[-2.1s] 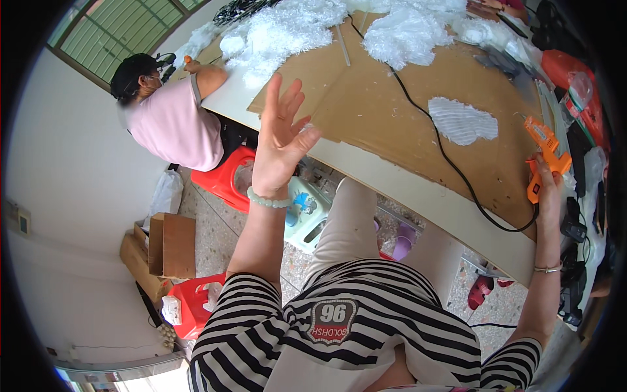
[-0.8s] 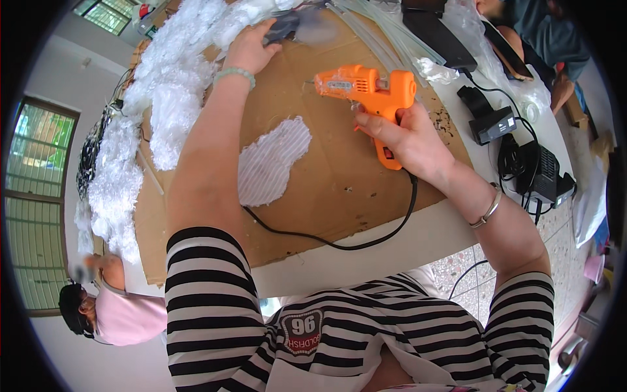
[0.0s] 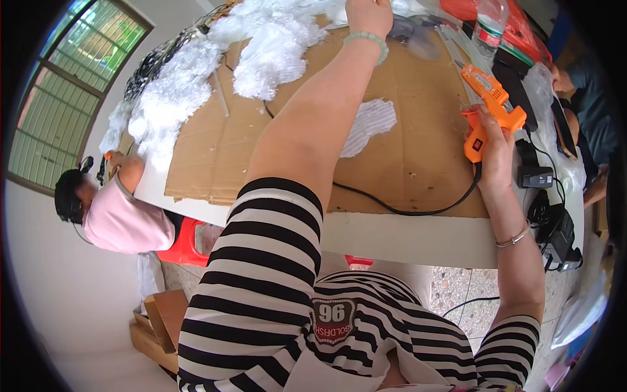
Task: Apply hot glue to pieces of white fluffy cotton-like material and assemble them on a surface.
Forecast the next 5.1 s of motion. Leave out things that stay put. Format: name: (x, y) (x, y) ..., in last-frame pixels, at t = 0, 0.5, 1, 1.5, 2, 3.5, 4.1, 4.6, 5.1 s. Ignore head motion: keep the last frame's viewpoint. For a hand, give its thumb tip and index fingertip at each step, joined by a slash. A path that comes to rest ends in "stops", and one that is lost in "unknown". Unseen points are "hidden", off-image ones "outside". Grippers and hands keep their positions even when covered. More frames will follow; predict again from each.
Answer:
orange hot glue gun: (493, 106) (493, 106) (484, 109) (482, 108) (481, 108) (407, 83) stops
flat white ribbed fabric piece: (366, 125) (366, 125) (366, 125) (356, 128) (356, 128) (346, 129) (341, 126) stops
left hand: outside (298, 54)/(293, 39) (316, 116)/(324, 112) (319, 144)/(333, 132) (312, 133)/(331, 126) (319, 135)/(331, 129) (322, 153)/(332, 143) (320, 139)/(335, 131) (310, 111)/(324, 105)
right hand: (484, 107)/(472, 106) (480, 109)/(471, 106) (471, 112)/(461, 113) (467, 115)/(457, 117) (466, 115)/(455, 117) (393, 90)/(384, 91) (390, 94)/(381, 94) stops

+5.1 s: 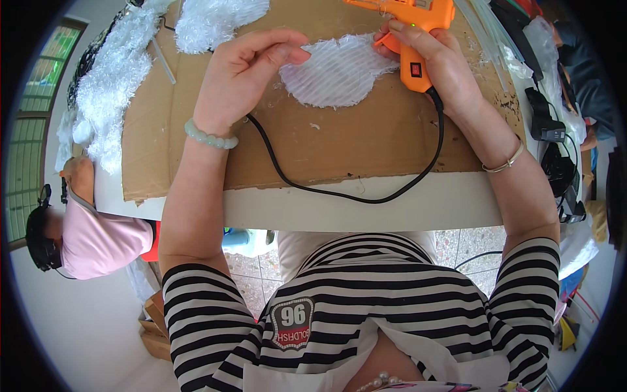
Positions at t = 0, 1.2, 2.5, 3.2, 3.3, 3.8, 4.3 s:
orange hot glue gun: (411, 15) (464, 46) (456, 53) (456, 36) (465, 30) outside outside
left hand: (287, 51)/(304, 41) (349, 115)/(338, 97) (336, 113)/(339, 90) (340, 95)/(341, 83) (339, 93)/(341, 83) (354, 88)/(355, 60) (303, 45)/(318, 21)
right hand: (394, 25)/(380, 31) (452, 57)/(448, 62) (441, 68)/(448, 79) (450, 50)/(431, 45) (460, 48)/(434, 42) (372, 28)/(346, 7) (296, 32)/(295, 19)

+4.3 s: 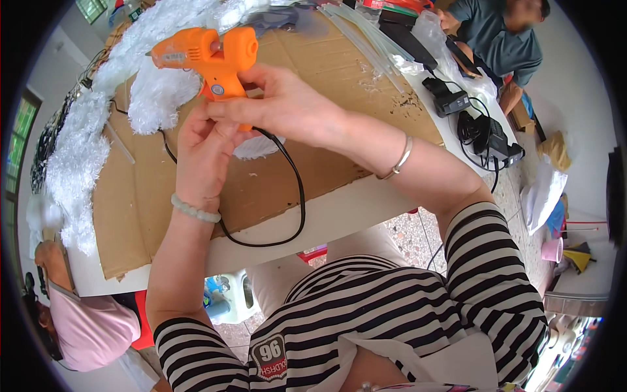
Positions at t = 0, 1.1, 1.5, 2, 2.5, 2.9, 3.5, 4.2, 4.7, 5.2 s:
orange hot glue gun: (214, 61) (69, 193) (84, 134) (158, 61) (165, 80) (163, 83) (161, 82) (152, 81) (153, 79) (195, 72)
long translucent glue stick: (120, 141) (137, 105) (146, 90) (336, 28) (303, 48) (296, 61) (299, 59) (294, 77) (294, 68) (319, 84)
left hand: (230, 113)/(237, 92) (99, 210)/(99, 188) (117, 159)/(121, 136) (177, 99)/(185, 82) (162, 113)/(178, 111) (163, 111)/(177, 110) (165, 110)/(174, 109) (161, 107)/(168, 107) (160, 111)/(171, 105) (198, 110)/(199, 95)
right hand: (223, 105)/(221, 95) (126, 166)/(134, 156) (166, 66)/(172, 64) (368, 51)/(351, 50) (374, 68)/(369, 77) (365, 73)/(362, 83) (370, 71)/(365, 80) (362, 92)/(360, 97) (357, 85)/(354, 95) (347, 97)/(341, 96)

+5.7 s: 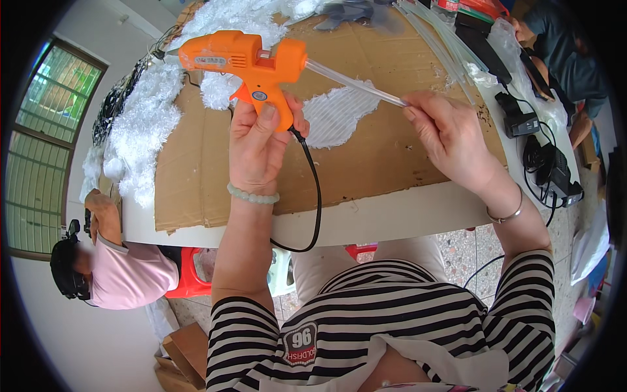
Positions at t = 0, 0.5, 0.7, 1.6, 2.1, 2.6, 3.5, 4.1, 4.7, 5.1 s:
orange hot glue gun: (252, 65) (243, 65) (268, 63) (257, 65) (242, 65) (253, 53) (435, 50) (425, 81) (421, 85) (417, 86)
long translucent glue stick: (390, 98) (397, 92) (386, 91) (396, 98) (372, 84) (359, 61) (444, 67) (496, 80) stops
left hand: (266, 107)/(275, 88) (259, 108)/(269, 86) (277, 109)/(286, 92) (276, 110)/(280, 86) (264, 111)/(281, 92) (278, 89)/(279, 68) (383, 162)/(385, 127) (346, 182)/(357, 140) (350, 174)/(351, 138) (346, 178)/(356, 138)
right hand: (407, 112)/(407, 100) (411, 101)/(399, 111) (394, 100)/(388, 89) (346, 87)/(342, 96) (351, 86)/(347, 94) (342, 111)/(341, 94) (421, 63)/(401, 68) (424, 103)/(411, 100) (417, 102)/(417, 115) (412, 104)/(421, 121)

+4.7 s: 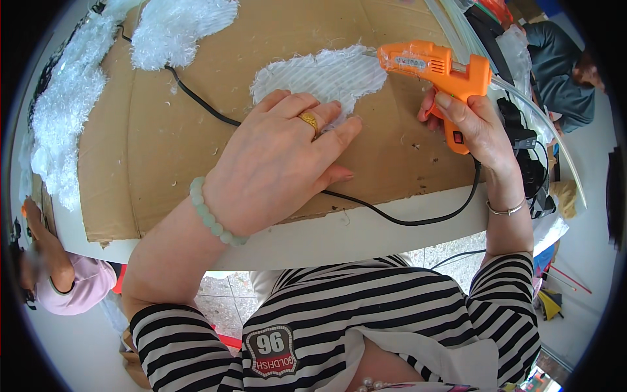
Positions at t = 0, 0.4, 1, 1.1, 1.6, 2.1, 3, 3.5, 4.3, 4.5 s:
orange hot glue gun: (446, 74) (440, 74) (426, 75) (421, 74) (411, 68) (389, 64) (383, 60) (366, 64) (415, 47) (448, 44)
long translucent glue stick: (541, 116) (538, 113) (534, 109) (532, 107) (532, 95) (522, 89) (509, 78) (500, 76) (541, 73) (570, 93)
right hand: (440, 95)/(426, 105) (432, 96)/(431, 114) (415, 101)/(419, 119) (412, 102)/(415, 118) (404, 99)/(404, 104) (381, 96)/(382, 88) (378, 94)/(378, 86) (362, 97)/(366, 91) (406, 78)/(403, 64) (438, 80)/(435, 69)

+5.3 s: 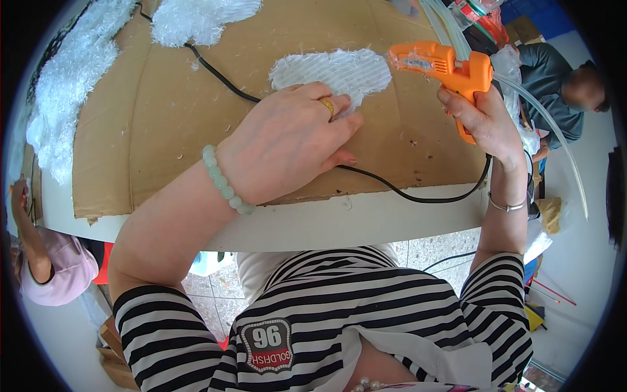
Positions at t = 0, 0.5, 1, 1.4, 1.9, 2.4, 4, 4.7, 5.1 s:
orange hot glue gun: (451, 71) (439, 71) (461, 43) (377, 10) (369, 16) (357, 21) (395, 21) (381, 20) (340, 18)
long translucent glue stick: (547, 117) (542, 116) (544, 108) (493, 55) (484, 52) (477, 60) (492, 78) (484, 71) (457, 73)
right hand: (440, 93)/(442, 90) (432, 95)/(438, 92) (440, 70)/(434, 61) (372, 37)/(357, 23) (367, 38)/(352, 22) (347, 50)/(337, 37) (377, 42)/(369, 26) (365, 47)/(353, 31) (328, 50)/(325, 37)

